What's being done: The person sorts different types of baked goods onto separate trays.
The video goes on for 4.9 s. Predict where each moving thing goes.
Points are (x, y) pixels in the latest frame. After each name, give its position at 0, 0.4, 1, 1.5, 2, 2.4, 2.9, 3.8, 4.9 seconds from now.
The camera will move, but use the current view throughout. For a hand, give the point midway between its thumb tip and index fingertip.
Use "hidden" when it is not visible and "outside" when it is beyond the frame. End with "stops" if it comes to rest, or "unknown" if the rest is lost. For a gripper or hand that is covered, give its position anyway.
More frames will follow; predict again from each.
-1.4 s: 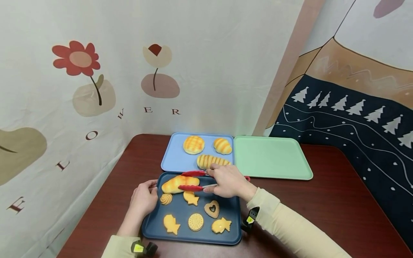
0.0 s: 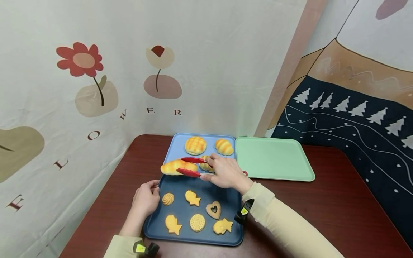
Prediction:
red-tipped metal tongs: (206, 168) (206, 166) (206, 164) (205, 164) (206, 165) (213, 168) (229, 172) (242, 191) (255, 221)
right hand: (197, 171) (197, 168) (195, 166) (194, 168) (195, 167) (204, 167) (221, 173) (233, 193) (243, 223)

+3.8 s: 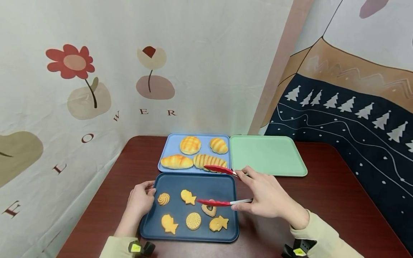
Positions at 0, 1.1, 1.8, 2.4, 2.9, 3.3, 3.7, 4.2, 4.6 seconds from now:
red-tipped metal tongs: (236, 188) (250, 217) (252, 221) (253, 222) (255, 217) (262, 204) (267, 192) (271, 182) (271, 175)
fish-shaped cookie: (219, 224) (219, 224) (219, 224) (219, 223) (221, 217) (227, 200) (235, 185) (242, 172) (244, 167)
right hand: (227, 190) (238, 220) (240, 225) (241, 226) (244, 222) (251, 207) (258, 193) (263, 182) (263, 176)

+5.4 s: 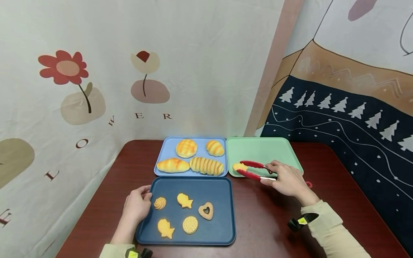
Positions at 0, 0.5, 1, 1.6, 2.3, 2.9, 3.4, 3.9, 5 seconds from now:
red-tipped metal tongs: (266, 174) (266, 174) (265, 175) (255, 186) (242, 198) (237, 208) (237, 210) (240, 205) (265, 182)
heart-shaped cookie with dark center: (206, 211) (206, 211) (206, 211) (206, 211) (206, 211) (206, 211) (206, 211) (208, 204) (235, 175)
right hand: (257, 173) (257, 173) (257, 175) (246, 186) (233, 200) (227, 212) (227, 213) (230, 208) (256, 182)

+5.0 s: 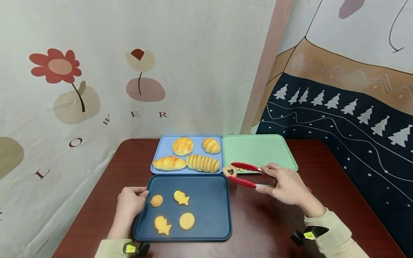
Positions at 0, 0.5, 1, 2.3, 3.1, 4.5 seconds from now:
red-tipped metal tongs: (260, 178) (269, 173) (272, 170) (261, 178) (243, 194) (222, 215)
heart-shaped cookie with dark center: (230, 171) (243, 165) (249, 162) (252, 164) stops
right hand: (252, 179) (262, 173) (267, 171) (254, 178) (234, 195) (211, 218)

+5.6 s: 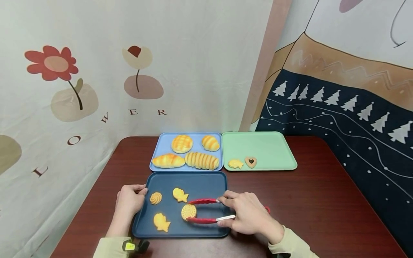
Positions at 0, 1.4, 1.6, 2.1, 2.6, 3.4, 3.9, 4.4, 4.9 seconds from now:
red-tipped metal tongs: (221, 211) (263, 181) (269, 177) (276, 174) (284, 172) (286, 170) (286, 170) (271, 176) (251, 188)
round yellow cracker: (189, 212) (234, 170) (240, 166) (251, 162) (259, 159) (263, 159) stops
right hand: (211, 214) (255, 181) (260, 178) (270, 173) (279, 170) (281, 170) (280, 170) (265, 175) (242, 188)

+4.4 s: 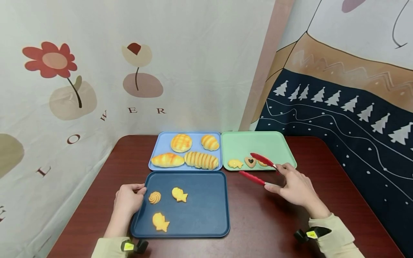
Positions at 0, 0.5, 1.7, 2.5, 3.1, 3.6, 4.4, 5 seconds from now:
red-tipped metal tongs: (271, 176) (251, 188) (216, 195) (209, 198) (209, 197) (210, 195) (230, 177) (245, 164)
fish-shaped cookie: (179, 194) (179, 194) (179, 194) (180, 194) (179, 191) (181, 190) (202, 168) (219, 156)
right hand: (265, 176) (242, 188) (206, 197) (199, 200) (198, 199) (201, 197) (223, 179) (238, 165)

